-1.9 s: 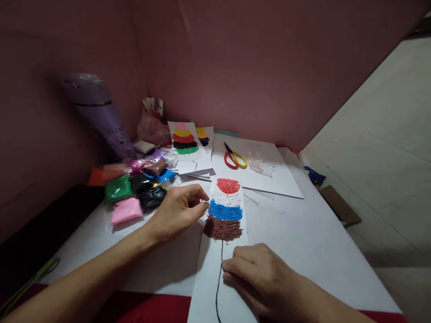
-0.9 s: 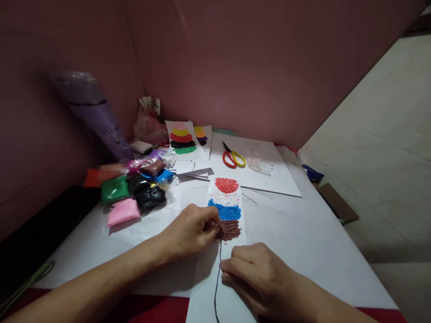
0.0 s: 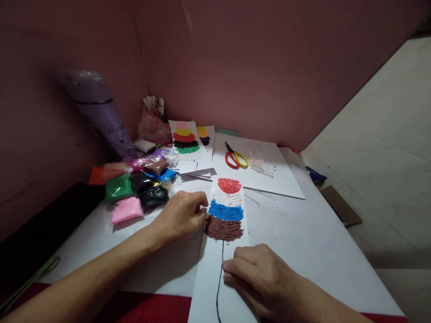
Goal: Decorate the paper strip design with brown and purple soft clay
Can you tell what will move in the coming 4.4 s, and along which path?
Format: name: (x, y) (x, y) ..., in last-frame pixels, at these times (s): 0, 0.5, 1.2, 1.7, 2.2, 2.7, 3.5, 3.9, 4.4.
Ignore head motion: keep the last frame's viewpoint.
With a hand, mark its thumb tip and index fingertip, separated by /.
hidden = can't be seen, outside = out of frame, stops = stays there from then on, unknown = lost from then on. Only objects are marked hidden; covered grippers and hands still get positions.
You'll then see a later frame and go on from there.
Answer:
left hand: (199, 211)/(205, 214) (205, 210)/(209, 213) (203, 215)/(213, 219) (202, 210)/(208, 215) (201, 219)/(210, 223) (197, 213)/(204, 216) (200, 222)/(207, 226) (196, 214)/(203, 217) (204, 214)/(209, 215)

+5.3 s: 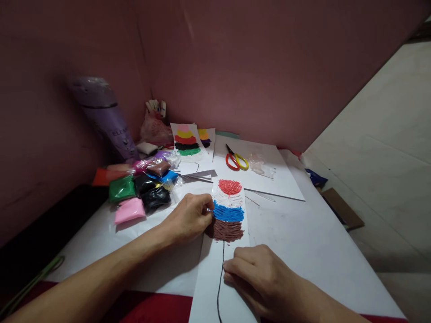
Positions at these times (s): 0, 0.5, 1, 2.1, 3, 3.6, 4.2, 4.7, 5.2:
small clear plastic comb tool: (210, 212) (208, 209) (212, 211) (213, 210) (216, 213) (217, 214) (217, 214) (214, 210) (211, 199)
left hand: (205, 215)/(212, 216) (204, 211)/(209, 213) (210, 213)/(213, 214) (211, 211)/(215, 212) (214, 214)/(217, 215) (215, 215)/(218, 216) (214, 216)/(218, 216) (213, 211)/(216, 213) (212, 199)/(212, 201)

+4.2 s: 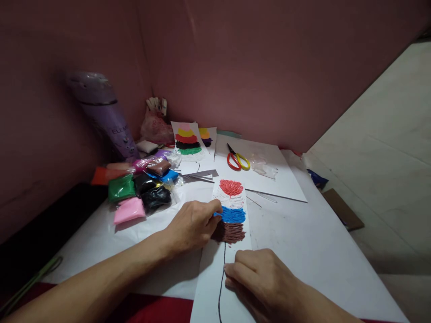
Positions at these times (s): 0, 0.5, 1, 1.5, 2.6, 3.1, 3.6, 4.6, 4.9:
small clear plastic comb tool: (218, 215) (216, 211) (212, 200) (213, 207) (236, 240) (238, 235) (242, 219) (232, 218) (230, 217)
left hand: (216, 217)/(220, 217) (214, 212)/(218, 214) (213, 200)/(214, 201) (212, 208)/(215, 210) (233, 230)/(235, 233) (243, 264)/(236, 267) (229, 296)/(235, 299) (243, 308)/(237, 301) (243, 307)/(236, 301)
right hand: (231, 277)/(236, 292) (231, 277)/(235, 290) (231, 277)/(236, 290) (231, 277)/(235, 288) (245, 253)/(244, 239) (248, 241)/(240, 238) (244, 218)/(246, 219) (234, 216)/(235, 223) (232, 216)/(234, 224)

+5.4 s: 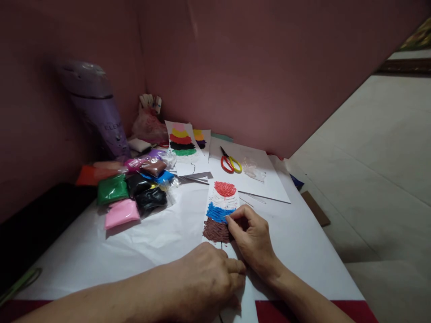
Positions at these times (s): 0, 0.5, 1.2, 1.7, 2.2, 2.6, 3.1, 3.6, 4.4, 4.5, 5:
small clear plastic comb tool: (228, 219) (231, 217) (226, 218) (232, 216) (253, 209) (260, 214) hidden hidden hidden hidden hidden
left hand: (237, 299)/(235, 301) (241, 300)/(235, 301) (239, 299)/(233, 297) (238, 298)/(234, 301) outside/(235, 291) outside/(237, 282) (252, 312)/(242, 275) (252, 312)/(241, 276) (247, 313)/(239, 281) (248, 312)/(238, 282) (246, 313)/(238, 278)
right hand: (230, 217)/(232, 225) (232, 216)/(234, 223) (228, 217)/(230, 224) (233, 213)/(237, 222) (256, 201)/(256, 204) (257, 199)/(256, 207) (249, 198)/(243, 199) (259, 203)/(249, 201) (254, 199)/(249, 199) (254, 199)/(248, 199) (260, 202)/(250, 197)

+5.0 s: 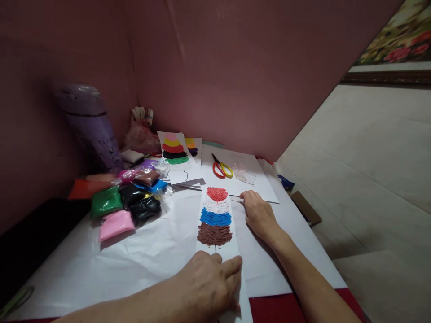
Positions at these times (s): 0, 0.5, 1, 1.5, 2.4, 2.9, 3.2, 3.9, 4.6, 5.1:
thin metal needle: hidden hidden (233, 201) (237, 205) (227, 224) (223, 224) (223, 225) (221, 227) (220, 230) (220, 233)
left hand: (241, 313)/(233, 280) (241, 311)/(234, 279) (239, 312)/(233, 282) (239, 307)/(233, 281) (241, 309)/(235, 280) (241, 311)/(234, 281) (241, 313)/(234, 279) (238, 306)/(234, 280) (238, 304)/(234, 283) (237, 303)/(234, 283)
right hand: (251, 204)/(241, 200) (240, 203)/(234, 204) (244, 209)/(233, 206) (248, 208)/(239, 208) (232, 226)/(227, 226) (229, 224)/(223, 226) (229, 226)/(222, 228) (228, 227)/(222, 230) (228, 231)/(222, 235) (228, 236)/(223, 239)

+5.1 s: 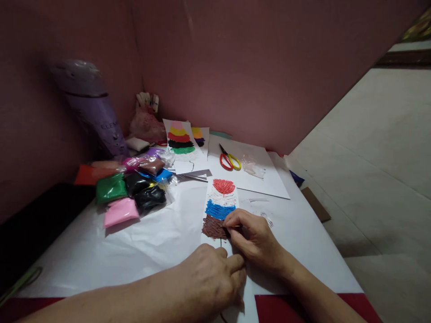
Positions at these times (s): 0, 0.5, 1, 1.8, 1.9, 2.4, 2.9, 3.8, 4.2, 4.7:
thin metal needle: (226, 227) (225, 232) (226, 236) (226, 238) (228, 237) (229, 218) (226, 219) (231, 214) (230, 216) (229, 223)
right hand: (235, 230)/(229, 233) (235, 234)/(230, 239) (236, 237)/(231, 243) (236, 240)/(232, 248) (237, 238)/(234, 246) (234, 218)/(229, 222) (231, 218)/(226, 222) (234, 214)/(230, 219) (234, 215)/(230, 221) (233, 224)/(227, 228)

